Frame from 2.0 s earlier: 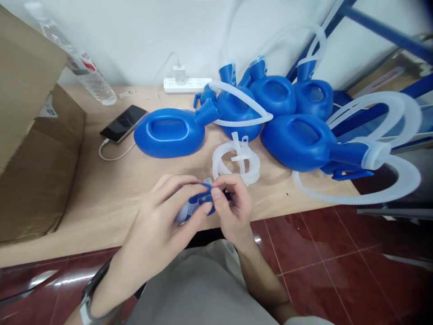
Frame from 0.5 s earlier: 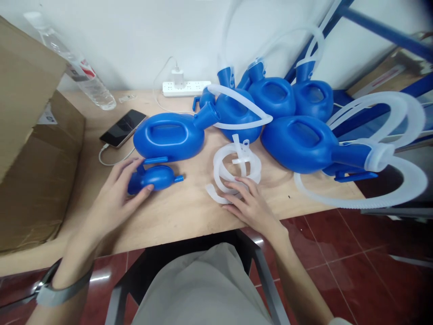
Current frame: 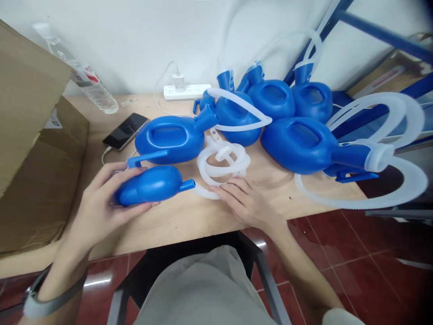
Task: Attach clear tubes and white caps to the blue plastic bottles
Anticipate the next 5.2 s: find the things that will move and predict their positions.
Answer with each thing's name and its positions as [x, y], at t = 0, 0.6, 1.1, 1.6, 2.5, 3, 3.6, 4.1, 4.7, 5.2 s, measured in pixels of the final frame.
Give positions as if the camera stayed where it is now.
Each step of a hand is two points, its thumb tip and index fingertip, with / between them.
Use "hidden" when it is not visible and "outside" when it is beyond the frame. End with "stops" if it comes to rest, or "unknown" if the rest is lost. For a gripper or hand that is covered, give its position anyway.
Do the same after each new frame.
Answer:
small blue bottle with handle and white lid: [149, 185] [146, 184] [148, 191] [155, 198] [167, 205] [164, 197] [156, 204] [150, 201] [154, 205] [152, 211]
small metal hose clamp: hidden hidden hidden hidden hidden hidden [243, 192] [242, 202] [219, 209] [207, 216]
left hand: [155, 197]/[145, 171] [147, 195]/[148, 169] [144, 200]/[149, 175] [153, 208]/[156, 184] [166, 212]/[168, 191] [164, 203]/[169, 180] [153, 208]/[155, 186] [155, 212]/[148, 186] [161, 215]/[151, 189] [157, 220]/[149, 194]
right hand: [227, 196]/[209, 188] [232, 198]/[212, 194] [233, 197]/[212, 194] [217, 212]/[203, 198] [208, 218]/[215, 207] [208, 211]/[206, 190] [240, 185]/[231, 179] [230, 204]/[225, 192] [225, 207]/[212, 200] [207, 219]/[210, 208]

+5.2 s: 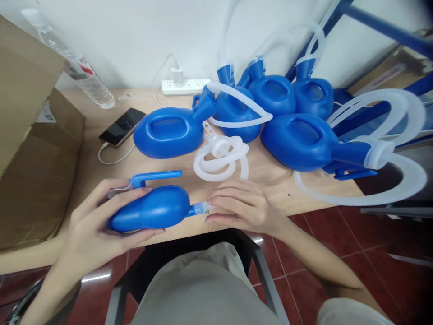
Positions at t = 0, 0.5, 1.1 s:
right hand: [206, 215]/[209, 204] [207, 215]/[201, 208] [202, 214]/[199, 209]

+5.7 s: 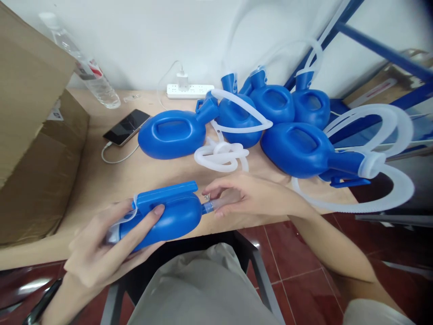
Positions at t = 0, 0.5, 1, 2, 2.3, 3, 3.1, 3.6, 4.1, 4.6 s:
small blue bottle with handle and white lid: hidden hidden [168, 219] [229, 239] [228, 240] [234, 238] [235, 239] [229, 242] [228, 239] [230, 244]
clear coiled tube with white cap: [221, 156] [220, 156] [234, 157] [233, 143] [231, 139] [224, 135] [225, 135] [224, 137] [223, 137] [221, 140]
small metal hose clamp: [208, 201] [205, 204] [208, 204] [244, 196] [241, 195] [238, 199] [239, 200] [237, 204] [237, 201] [236, 207]
right hand: [208, 217]/[197, 197] [208, 214]/[193, 200] [216, 192]/[200, 193] [238, 224]/[231, 192] [235, 222]/[234, 187] [239, 233]/[245, 204] [241, 233]/[245, 203] [234, 234]/[240, 192] [235, 230]/[243, 205] [233, 234]/[242, 213]

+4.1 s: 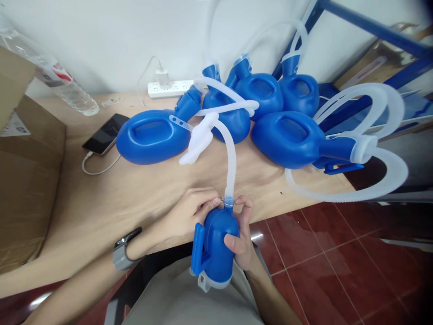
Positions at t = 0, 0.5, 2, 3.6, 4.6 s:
small blue bottle with handle and white lid: [217, 246] [221, 251] [178, 229] [161, 191] [161, 191]
clear coiled tube with white cap: [206, 136] [205, 139] [210, 164] [201, 157] [205, 157]
small metal hose clamp: [226, 203] [227, 209] [210, 207] [186, 194] hidden
left hand: [222, 196]/[212, 216] [222, 204]/[217, 217] [179, 237]/[181, 206] [197, 139]/[192, 124] [187, 137]/[176, 133]
right hand: [224, 236]/[234, 206] [222, 240]/[233, 214] [214, 199]/[246, 165] [205, 162]/[201, 158] [259, 112]/[225, 133]

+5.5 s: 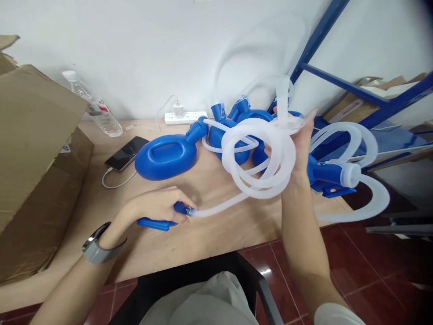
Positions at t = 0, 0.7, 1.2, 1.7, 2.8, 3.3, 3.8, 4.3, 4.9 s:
small blue bottle with handle and white lid: [161, 216] [129, 220] [137, 198] stops
clear coiled tube with white cap: [258, 159] [250, 159] [225, 185] [224, 178] [212, 183] [217, 187] [222, 185] [229, 175] [235, 176]
small metal hose clamp: [189, 211] [157, 210] [157, 207] [155, 203] stops
left hand: [185, 220]/[198, 213] [149, 215]/[161, 215] [208, 174]/[206, 170] [202, 172]/[203, 162] [201, 166]/[190, 160] [201, 162]/[191, 165] [207, 171]/[195, 166] [196, 160]/[200, 171] [204, 144]/[207, 136]
right hand: [311, 100]/[272, 111] [298, 49]/[250, 87] [213, 120]/[204, 136] [238, 127]/[226, 137] [234, 172]/[226, 169] [241, 169]/[228, 167] [238, 177]/[240, 173] [254, 161]/[253, 157] [266, 168]/[268, 159]

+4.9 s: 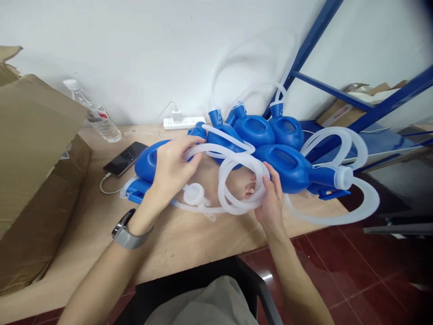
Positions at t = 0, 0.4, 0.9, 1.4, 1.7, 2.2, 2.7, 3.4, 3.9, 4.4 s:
clear coiled tube with white cap: [233, 180] [242, 177] [235, 179] [231, 192] [238, 199] [242, 198] [245, 195] [236, 196] [237, 199] [241, 199]
large blue plastic bottle: [161, 160] [161, 160] [161, 160] [161, 160] [161, 160] [162, 166] [163, 169] [161, 168] stops
left hand: [203, 150]/[206, 142] [211, 154]/[200, 159] [226, 140]/[224, 142] unknown
right hand: [263, 172]/[265, 163] [275, 172]/[274, 166] [247, 173]/[274, 146] [210, 166]/[192, 168] [209, 159]/[203, 147] [212, 138]/[213, 120] [218, 137]/[220, 118] [192, 145]/[197, 129] [184, 148]/[197, 136] [195, 156]/[191, 135]

